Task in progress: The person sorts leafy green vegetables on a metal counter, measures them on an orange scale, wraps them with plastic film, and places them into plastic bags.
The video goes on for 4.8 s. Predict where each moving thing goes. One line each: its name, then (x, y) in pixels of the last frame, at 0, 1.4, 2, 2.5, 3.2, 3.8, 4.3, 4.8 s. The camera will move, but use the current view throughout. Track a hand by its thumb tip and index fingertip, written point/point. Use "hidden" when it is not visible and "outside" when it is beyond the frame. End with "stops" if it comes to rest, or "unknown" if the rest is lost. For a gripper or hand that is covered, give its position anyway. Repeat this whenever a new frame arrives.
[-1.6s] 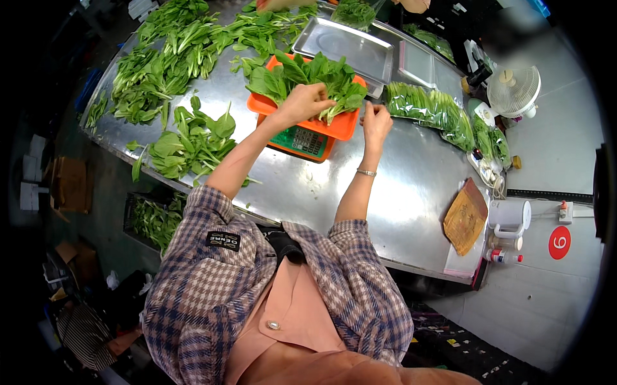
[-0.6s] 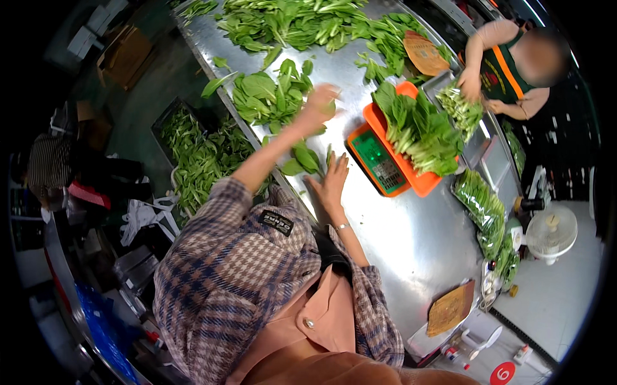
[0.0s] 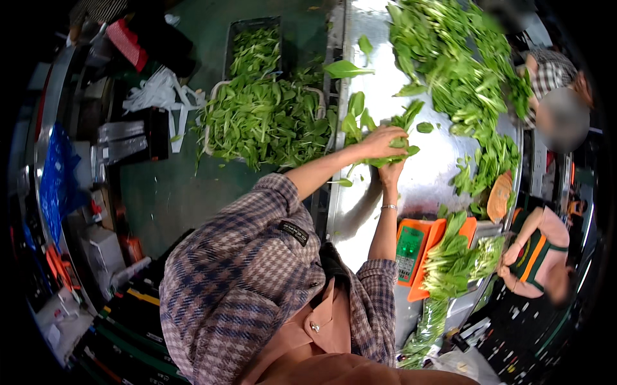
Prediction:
large bunch of bok choy: (445, 38) (445, 38) (432, 24) (433, 24) (490, 89) (467, 138) (471, 162) (471, 162)
left hand: (402, 152)/(405, 133) (437, 32)/(441, 5) (438, 20)/(425, 6) (438, 17)/(428, 11) (467, 123)/(468, 103) (411, 132)/(412, 126) (406, 158)/(406, 156) (396, 151)/(400, 152)
right hand: (376, 151)/(399, 137) (412, 127)/(415, 124) (463, 29)/(459, 32) (445, 19)/(446, 38) (465, 112)/(488, 127) (430, 151)/(436, 165) (436, 191)/(428, 190) (408, 180)/(408, 183)

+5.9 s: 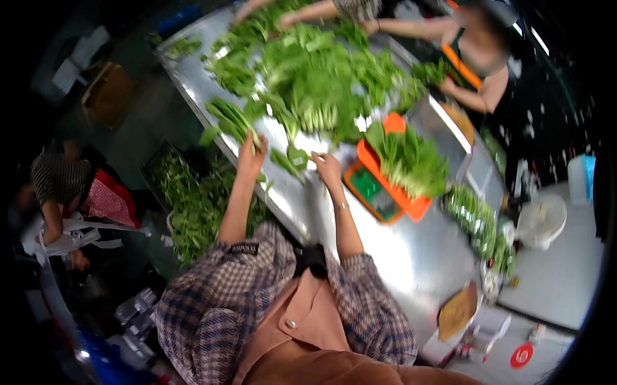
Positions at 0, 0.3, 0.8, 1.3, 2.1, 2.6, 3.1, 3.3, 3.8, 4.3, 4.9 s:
handful of bok choy: (233, 119) (263, 117) (280, 122) (229, 125) (272, 121) (283, 133) (267, 129) (230, 126) (244, 124) (248, 122) (228, 127)
few trimmed green leaves: hidden hidden hidden (309, 158) (301, 155) (301, 155) (301, 155) (289, 163) stops
left hand: (247, 135)/(255, 135) (274, 142)/(278, 141) (295, 148)/(297, 144) (246, 136)/(250, 132) (288, 147)/(287, 146) (296, 156)/(299, 153) (276, 146)/(283, 142) (245, 138)/(255, 134) (262, 147)/(264, 140) (265, 144)/(267, 138) (252, 143)/(254, 138)
right hand: (308, 155)/(312, 164) (328, 143)/(335, 144) (300, 153)/(302, 151) (294, 164)/(293, 165) (330, 132)/(341, 139) (313, 152)/(317, 151) (286, 169)/(289, 165) (292, 163)/(294, 164) (283, 134)/(294, 133) (288, 134)/(298, 132) (307, 132)/(298, 135)

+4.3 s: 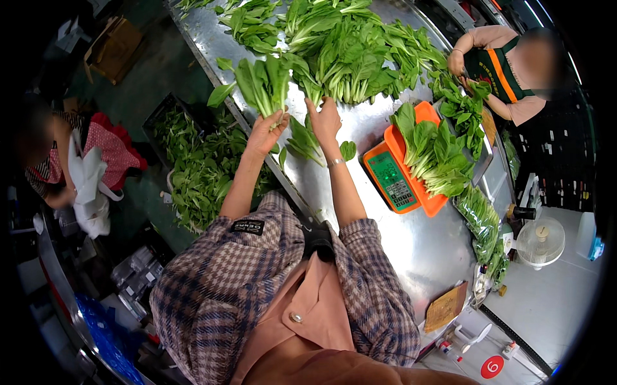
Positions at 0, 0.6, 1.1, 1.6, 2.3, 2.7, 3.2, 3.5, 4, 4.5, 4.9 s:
handful of bok choy: (263, 87) (240, 91) (290, 92) (355, 125) (429, 110) (444, 127) (431, 133) hidden hidden hidden hidden
few trimmed green leaves: (304, 141) (304, 141) (304, 141) (304, 141) (304, 141) (304, 141) (304, 141) (297, 125) (273, 148) hidden hidden
left hand: (280, 112)/(282, 105) (266, 109)/(267, 104) (303, 119)/(303, 112) (336, 160)/(337, 144) (416, 143)/(418, 130) (412, 153)/(416, 125) (394, 128)/(390, 115) (330, 153)/(338, 134) (282, 146)/(284, 135) (192, 136)/(185, 130) (391, 151)/(396, 146)
right hand: (306, 103)/(317, 102) (328, 105)/(318, 107) (308, 132)/(317, 117) (332, 147)/(354, 139) (439, 152)/(441, 148) (427, 146)/(434, 152) (432, 164)/(444, 170) (381, 187)/(384, 186) (417, 171)/(427, 177) (418, 161)/(433, 175) (421, 160)/(434, 172)

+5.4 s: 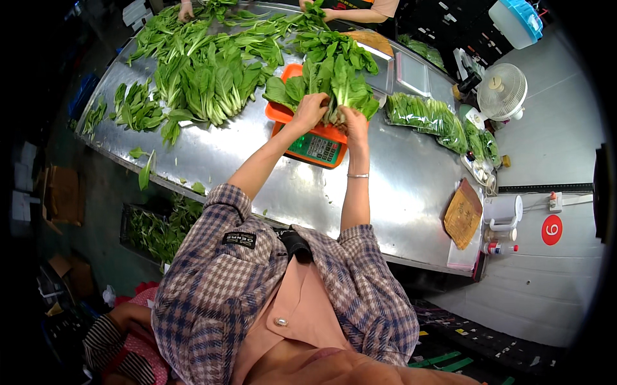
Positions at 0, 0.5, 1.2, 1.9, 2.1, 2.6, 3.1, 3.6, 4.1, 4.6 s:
brown wrapping sheet: (463, 215) (463, 215) (463, 215) (457, 212) (461, 216) (360, 174) (353, 171) stops
portion of bok choy: (326, 87) (326, 87) (326, 87) (326, 87) (326, 87) (325, 91) (316, 87) (323, 80) (326, 93) (363, 156)
small bunch of bok choy: (345, 91) (268, 108) (234, 145) (226, 148) stops
left hand: (326, 106)/(326, 98) (267, 130)/(274, 128) (247, 161)/(254, 157) (227, 165)/(211, 157) (252, 130)/(241, 126) (297, 95)/(273, 84) (301, 83)/(288, 85) (322, 88)/(316, 81) unknown
right hand: (339, 107)/(338, 114) (275, 139)/(279, 135) (253, 160)/(256, 150) (432, 212)/(438, 215) (448, 219)/(449, 219) (361, 136)/(366, 128) (340, 94)/(347, 91) (326, 83)/(330, 81) (331, 112)/(341, 97) (358, 172)/(364, 167)

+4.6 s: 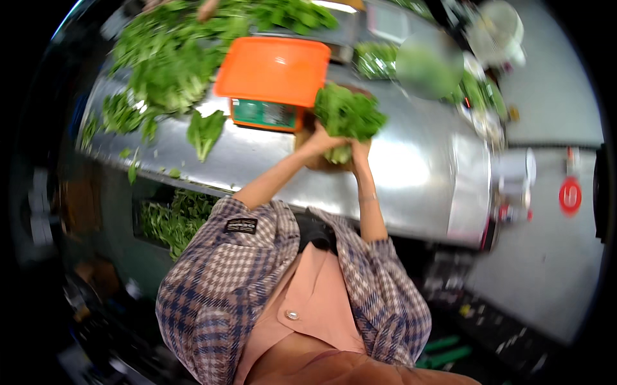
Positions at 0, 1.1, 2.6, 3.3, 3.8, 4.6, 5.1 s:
brown wrapping sheet: (335, 130) (335, 130) (335, 130) (354, 132) (362, 152) stops
portion of bok choy: (347, 117) (373, 154) (378, 154) (367, 144) (385, 158) (383, 173) (376, 173)
left hand: (348, 144)/(342, 119) (322, 115)/(317, 107) (352, 181)/(345, 137) (349, 146)/(338, 121) (350, 160)/(354, 143) (362, 141)/(354, 123) (355, 139)/(346, 120)
right hand: (350, 133)/(357, 127) (336, 129)/(355, 139) (358, 168)/(355, 170) (374, 161)/(369, 154) (362, 159)/(354, 146) (359, 171)/(366, 145) (356, 169)/(363, 147)

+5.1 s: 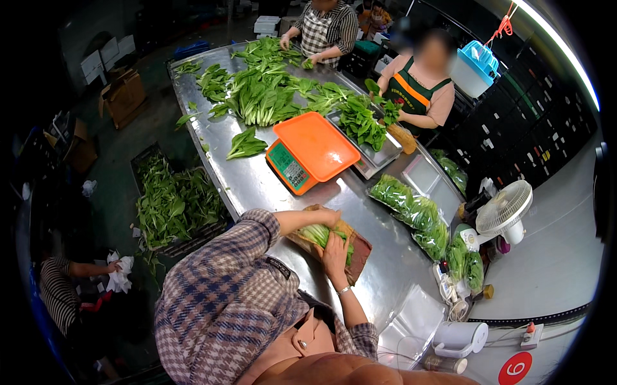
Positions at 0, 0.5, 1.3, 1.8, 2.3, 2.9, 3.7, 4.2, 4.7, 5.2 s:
brown wrapping sheet: (330, 244) (331, 247) (334, 248) (333, 242) (400, 353) outside (371, 338) (354, 256) (364, 237) (348, 255)
portion of bok choy: (326, 239) (326, 236) (328, 240) (341, 237) (382, 353) outside (379, 334) (363, 251) (372, 232) (362, 245)
clear plastic bag: hidden hidden hidden (412, 324) (412, 324) (394, 327) (403, 299) (380, 216) (385, 197) (364, 225)
left hand: (333, 232)/(336, 217) (333, 226)/(332, 220) (322, 242)/(326, 232) (334, 243)/(326, 224) (384, 331)/(395, 322) (378, 347)/(378, 346) (392, 311)/(395, 310) (374, 228)/(362, 194) (361, 230)/(362, 212) (343, 238)/(346, 248)
right hand: (316, 245)/(332, 231) (319, 243)/(335, 231) (319, 244)/(333, 218) (346, 226)/(359, 217) (397, 351)/(402, 349) outside (376, 328)/(403, 324) (367, 246)/(387, 236) (381, 224)/(403, 217) (357, 234)/(377, 225)

